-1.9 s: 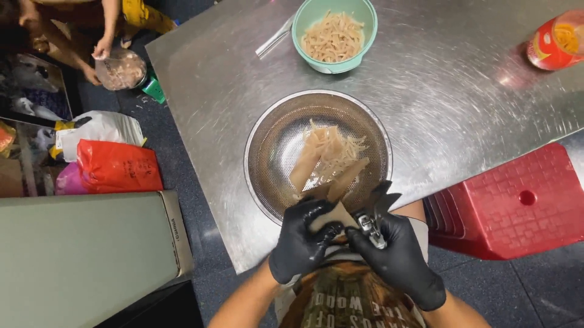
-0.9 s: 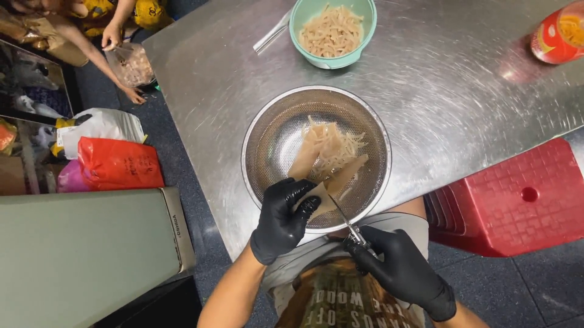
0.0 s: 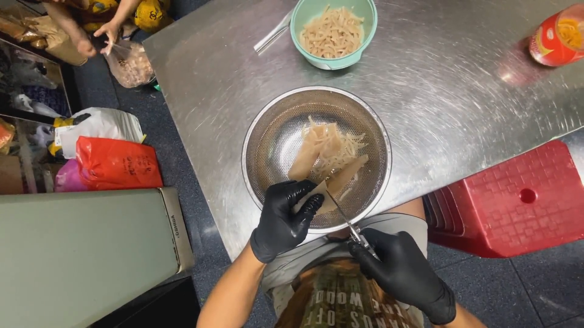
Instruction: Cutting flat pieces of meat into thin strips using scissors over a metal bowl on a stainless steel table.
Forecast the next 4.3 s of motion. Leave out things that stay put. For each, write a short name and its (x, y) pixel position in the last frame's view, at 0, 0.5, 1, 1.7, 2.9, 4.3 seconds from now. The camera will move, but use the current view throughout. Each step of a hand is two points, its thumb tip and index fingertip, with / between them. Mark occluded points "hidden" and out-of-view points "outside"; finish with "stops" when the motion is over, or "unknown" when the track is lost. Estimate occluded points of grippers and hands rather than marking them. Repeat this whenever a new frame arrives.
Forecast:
left hand: (321, 195)/(320, 204) (328, 200)/(311, 216) (321, 194)/(311, 209) (327, 197)/(311, 214) (325, 197)/(306, 212) (316, 189)/(314, 199)
right hand: (352, 247)/(359, 258) (351, 245)/(354, 253) (356, 242)/(352, 249) (352, 246)/(356, 259) (351, 247)/(346, 254) (357, 241)/(346, 246)

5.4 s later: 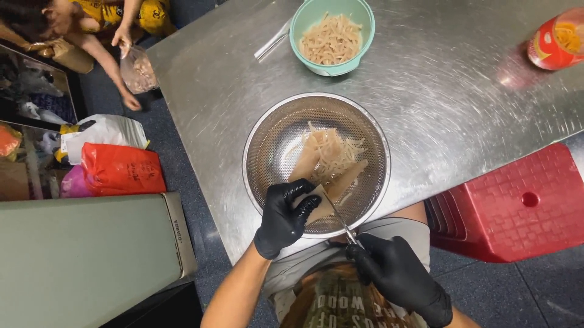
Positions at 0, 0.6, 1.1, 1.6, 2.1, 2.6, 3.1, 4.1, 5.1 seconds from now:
metal kitchen scissors: (346, 228) (347, 226) (348, 227) (348, 226) (353, 218) (416, 207) (389, 225) (356, 228) (354, 230)
flat beige piece of meat: (319, 204) (322, 205) (320, 202) (321, 202) (322, 201) (294, 175) (288, 169) (325, 203) (324, 204)
left hand: (319, 194)/(315, 205) (322, 197)/(314, 210) (321, 192)/(314, 206) (322, 193)/(310, 209) (322, 191)/(313, 205) (285, 174)/(286, 171) (284, 164)/(290, 168) (324, 202)/(318, 211) (326, 202)/(323, 209)
right hand: (350, 248)/(352, 262) (352, 241)/(346, 252) (351, 244)/(349, 253) (350, 241)/(343, 249) (356, 235)/(356, 252) (396, 227)/(382, 226) (367, 234)/(353, 238) (354, 250)/(351, 246) (353, 252)/(353, 257)

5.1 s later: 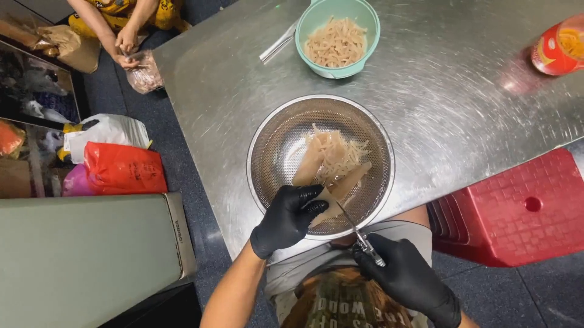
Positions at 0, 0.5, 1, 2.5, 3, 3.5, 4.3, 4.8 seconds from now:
flat beige piece of meat: (328, 205) (326, 206) (330, 209) (327, 204) (332, 208) stops
left hand: (329, 203)/(327, 210) (329, 202)/(327, 212) (332, 204)/(314, 216) (322, 190)/(310, 208) (328, 196)/(320, 209) (333, 199)/(328, 209) (330, 197)/(324, 207) (329, 196)/(319, 209)
right hand: (355, 254)/(356, 259) (357, 250)/(357, 256) (355, 248)/(348, 247) (360, 250)/(350, 256) (356, 251)/(355, 257) (356, 247)/(347, 247) (358, 249)/(356, 256) (358, 250)/(356, 257)

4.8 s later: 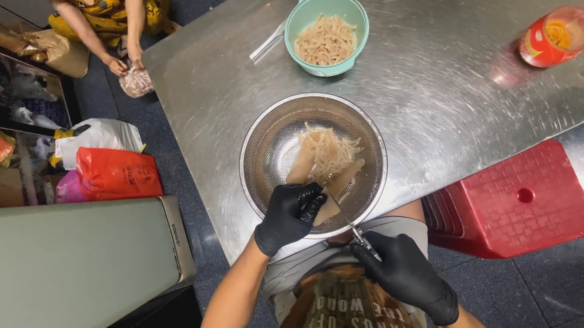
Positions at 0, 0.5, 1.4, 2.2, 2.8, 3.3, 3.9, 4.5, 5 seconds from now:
flat beige piece of meat: (328, 209) (329, 209) (325, 207) (327, 207) (325, 205) (319, 200) (323, 206) stops
left hand: (323, 195)/(313, 209) (326, 197)/(322, 207) (322, 193)/(312, 206) (323, 195)/(322, 206) (322, 196)/(322, 201) (313, 192)/(314, 198) (320, 195)/(321, 200) stops
right hand: (353, 248)/(352, 255) (352, 246)/(342, 243) (352, 247)/(352, 257) (352, 242)/(349, 249) (354, 241)/(351, 253) (359, 243)/(363, 262) (355, 245)/(351, 255) (354, 243)/(358, 257) (355, 242)/(357, 258)

